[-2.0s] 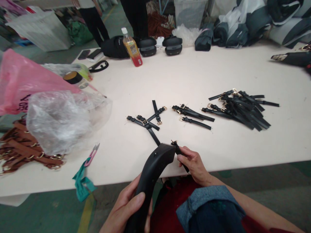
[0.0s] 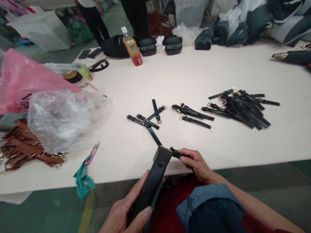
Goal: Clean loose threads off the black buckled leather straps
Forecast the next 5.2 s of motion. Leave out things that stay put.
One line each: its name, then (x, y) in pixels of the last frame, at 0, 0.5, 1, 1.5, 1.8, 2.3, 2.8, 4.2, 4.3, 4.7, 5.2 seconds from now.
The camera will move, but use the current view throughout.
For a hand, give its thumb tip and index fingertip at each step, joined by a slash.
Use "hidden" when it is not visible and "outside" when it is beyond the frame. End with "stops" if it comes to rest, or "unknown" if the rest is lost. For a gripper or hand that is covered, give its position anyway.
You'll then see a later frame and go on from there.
black thread trimmer with hose: (154, 179) (153, 180) (153, 180) (159, 174) (166, 172) (169, 169) (165, 170) (156, 152) stops
pink thread snips with green ribbon: (92, 153) (92, 153) (92, 153) (92, 153) (92, 153) (92, 153) (92, 153) (82, 153) (83, 154) (96, 159) (171, 162)
black buckled leather strap: (181, 157) (181, 159) (181, 157) (187, 152) (190, 150) (191, 151) (190, 152) (190, 150) (189, 151) (191, 153) (191, 153)
left hand: (150, 205)/(148, 173) (153, 203)/(149, 173) (154, 202)/(150, 172) (159, 189)/(155, 168) (164, 189)/(163, 166) (169, 186)/(166, 163) (164, 185)/(161, 164) (100, 153)/(93, 149) (97, 155)/(92, 152) (105, 160)/(105, 158) (177, 164)/(177, 160)
right hand: (180, 158)/(173, 153) (180, 159)/(174, 155) (181, 158)/(174, 154) (187, 153)/(180, 150) (188, 152)/(181, 147) (182, 153)/(180, 153) (180, 149)/(179, 151) (182, 146)/(181, 147) (182, 147)/(181, 148) (184, 149)/(183, 151) (184, 149)/(183, 151)

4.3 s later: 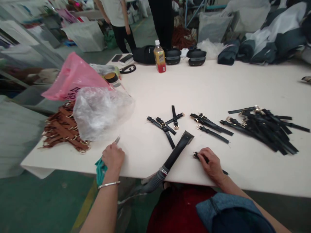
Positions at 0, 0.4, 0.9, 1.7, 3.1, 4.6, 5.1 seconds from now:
pink thread snips with green ribbon: (115, 144) (127, 151) (194, 168) (198, 167) (209, 195) (206, 158) (206, 155)
black buckled leather strap: (208, 161) (209, 164) (210, 164) (211, 165) (221, 157) hidden hidden
black buckled leather strap: (213, 134) (213, 134) (213, 134) (213, 134) (213, 134) (213, 155) (212, 154)
left hand: (121, 147)/(116, 144) (128, 153)/(127, 152) (195, 172)/(194, 168) (196, 168)/(197, 159) (210, 199)/(211, 198) (201, 162)/(202, 156) (201, 161)/(202, 153)
right hand: (201, 156)/(199, 157) (202, 159)/(201, 160) (202, 158)/(201, 160) (202, 159)/(200, 161) (224, 161)/(221, 156) (209, 151)/(209, 154) (208, 150)/(209, 153)

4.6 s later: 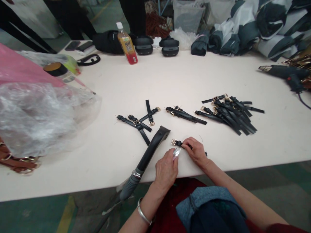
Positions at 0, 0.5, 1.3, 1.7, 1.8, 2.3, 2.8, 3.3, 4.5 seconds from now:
black buckled leather strap: (188, 147) (187, 147) (187, 146) (187, 148) (187, 148) (186, 149) (185, 147) (184, 147) (182, 149)
right hand: (183, 145)/(184, 147) (182, 143)/(184, 147) (182, 144)/(183, 147) (182, 144)/(183, 148) (182, 145)/(183, 148) (189, 147)/(192, 153) (182, 148)/(181, 149) (181, 146)/(181, 148) (178, 142)/(177, 144)

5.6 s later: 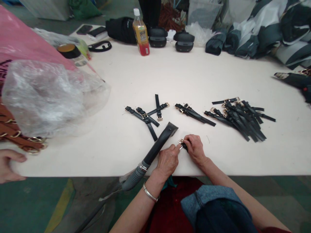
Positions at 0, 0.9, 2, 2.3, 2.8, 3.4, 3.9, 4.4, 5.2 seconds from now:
black thread trimmer with hose: (155, 150) (155, 150) (155, 150) (155, 150) (153, 148) (95, 132) (93, 135) (94, 136) (93, 143)
pink thread snips with green ribbon: (179, 148) (179, 147) (179, 152) (169, 162) (145, 155) (84, 139) (76, 147) (79, 147) (114, 155)
black buckled leather strap: (187, 148) (193, 151) hidden hidden hidden hidden hidden hidden hidden
small bunch of black buckled straps: (194, 114) (194, 114) (194, 114) (193, 113) (185, 114) (150, 119) (171, 128) (172, 129) (172, 126)
loose bunch of black buckled straps: (148, 115) (148, 115) (148, 115) (148, 115) (148, 115) (142, 119) (160, 123) stops
left hand: (177, 151)/(181, 147) (178, 150)/(179, 143) (177, 155)/(179, 148) (167, 163)/(168, 153) (147, 157)/(146, 154) (95, 137)/(86, 141) (85, 141)/(81, 144) (87, 142)/(81, 146) (120, 154)/(117, 154)
right hand: (185, 140)/(185, 143) (190, 155)/(190, 149) (202, 161)/(199, 160) (189, 117)/(194, 108) (184, 114)/(185, 113) (139, 128)/(146, 111) (171, 137)/(169, 124) (159, 131)/(160, 127) (155, 155)/(155, 149)

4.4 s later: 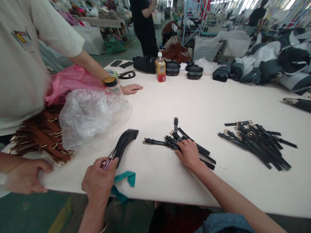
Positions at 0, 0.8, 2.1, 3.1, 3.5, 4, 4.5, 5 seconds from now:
black thread trimmer with hose: (119, 151) (117, 157) stops
pink thread snips with green ribbon: (108, 161) (137, 172) (163, 176) (162, 175) (163, 175) (161, 177) (158, 176) (141, 190)
left hand: (116, 157)/(109, 161) (143, 171)/(139, 171) (163, 180)/(164, 175) (161, 178)/(163, 174) (161, 179)/(163, 177) (161, 180)/(162, 177) (158, 181)/(158, 176) (141, 195)/(140, 188)
right hand: (177, 150)/(177, 146) (173, 176)/(173, 169) (173, 170)/(173, 173) (171, 169)/(171, 173) (170, 169)/(170, 173) (182, 178)/(184, 182) (174, 171)/(174, 169) (177, 178)/(177, 178)

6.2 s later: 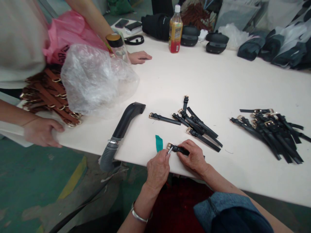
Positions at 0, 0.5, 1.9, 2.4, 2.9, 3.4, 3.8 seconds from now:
pink thread snips with green ribbon: (169, 153) (173, 154) (175, 156) (173, 158) (168, 153) (163, 147) (164, 151)
black buckled leather strap: (184, 151) (185, 151) (186, 153) (186, 154) (184, 151) (178, 150) (179, 152)
left hand: (167, 155)/(168, 152) (173, 158)/(171, 155) (173, 160)/(173, 156) (172, 161)/(174, 157) (170, 155)/(172, 151) (168, 150)/(166, 145) (172, 153)/(169, 151)
right hand: (180, 153)/(178, 149) (180, 152)/(178, 149) (182, 155)/(182, 153) (182, 158)/(181, 156) (179, 156)/(178, 153) (177, 150)/(179, 151) (179, 144)/(181, 150)

